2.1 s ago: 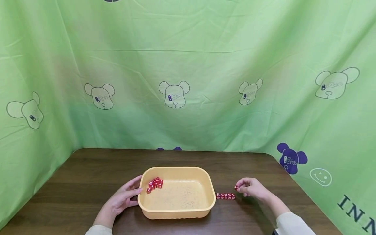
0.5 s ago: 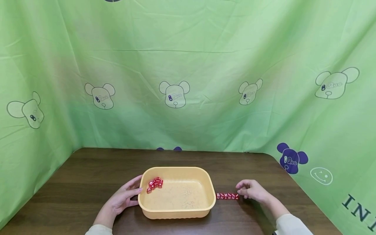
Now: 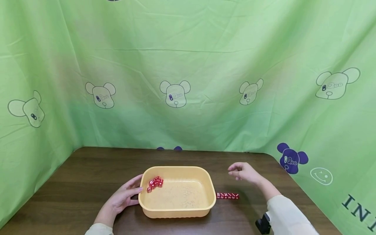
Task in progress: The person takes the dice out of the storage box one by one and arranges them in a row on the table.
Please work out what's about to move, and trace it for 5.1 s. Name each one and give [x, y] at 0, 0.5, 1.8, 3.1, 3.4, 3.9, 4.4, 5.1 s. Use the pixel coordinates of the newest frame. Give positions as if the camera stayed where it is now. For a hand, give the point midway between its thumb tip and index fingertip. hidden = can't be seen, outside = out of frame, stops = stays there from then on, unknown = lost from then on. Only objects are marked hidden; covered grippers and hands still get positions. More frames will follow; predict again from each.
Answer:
red die with white pips: [161, 185] [161, 185] [161, 185] [161, 186] [162, 186] [162, 188] [163, 182] [185, 169]
right hand: [238, 172] [217, 163] [173, 178] [172, 186] [174, 188] [174, 189] [175, 183] [195, 171]

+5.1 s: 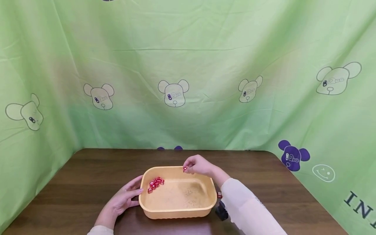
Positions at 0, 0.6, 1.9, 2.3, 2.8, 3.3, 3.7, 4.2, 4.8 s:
red die with white pips: [185, 169] [211, 167] [243, 190] [242, 194] stops
right hand: [195, 171] [222, 168] [252, 191] [253, 195] [251, 196] [251, 190] [244, 174] [224, 162] [194, 163]

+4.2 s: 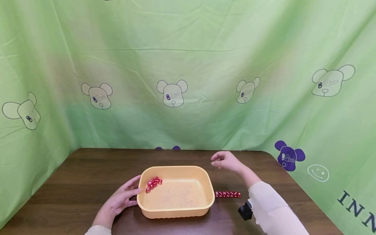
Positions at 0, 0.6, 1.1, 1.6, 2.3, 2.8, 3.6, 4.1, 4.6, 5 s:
red die with white pips: [147, 190] [147, 190] [147, 190] [147, 190] [147, 190] [148, 190] [148, 192] [148, 189] [157, 179] [170, 172]
right hand: [221, 162] [192, 163] [174, 170] [161, 179] [157, 187] [157, 191] [159, 194] [159, 190] [168, 180] [179, 173]

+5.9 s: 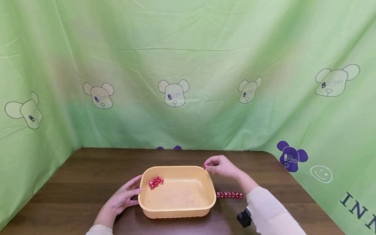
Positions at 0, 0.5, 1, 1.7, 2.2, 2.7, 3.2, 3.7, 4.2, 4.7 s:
red die with white pips: [206, 167] [231, 176] [243, 187] [245, 195] stops
right hand: [215, 169] [240, 177] [252, 189] [254, 196] [254, 196] [252, 182] [233, 165] [210, 161] [189, 165] [175, 172]

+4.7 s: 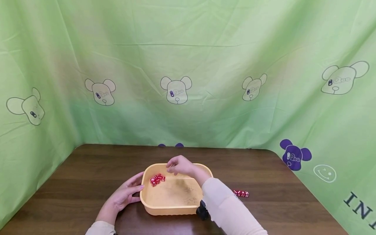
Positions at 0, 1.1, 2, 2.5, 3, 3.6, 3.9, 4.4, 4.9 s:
red die with white pips: [163, 179] [163, 179] [164, 183] [164, 180] [166, 175] [183, 170] [197, 167] [216, 166] [232, 171]
right hand: [177, 170] [173, 179] [175, 185] [175, 183] [177, 178] [193, 172] [206, 169] [225, 168] [242, 172]

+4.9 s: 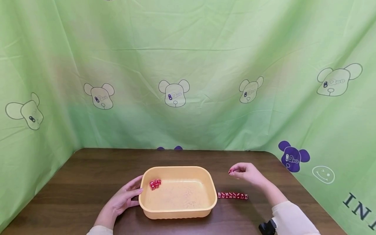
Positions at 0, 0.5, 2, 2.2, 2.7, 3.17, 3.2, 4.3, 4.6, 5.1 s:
red die with white pips: [230, 172] [247, 185] [250, 196] stops
right hand: [240, 173] [256, 185] [259, 197] [259, 195] [256, 178] [243, 165] [241, 164] [190, 161] [179, 164] [168, 173]

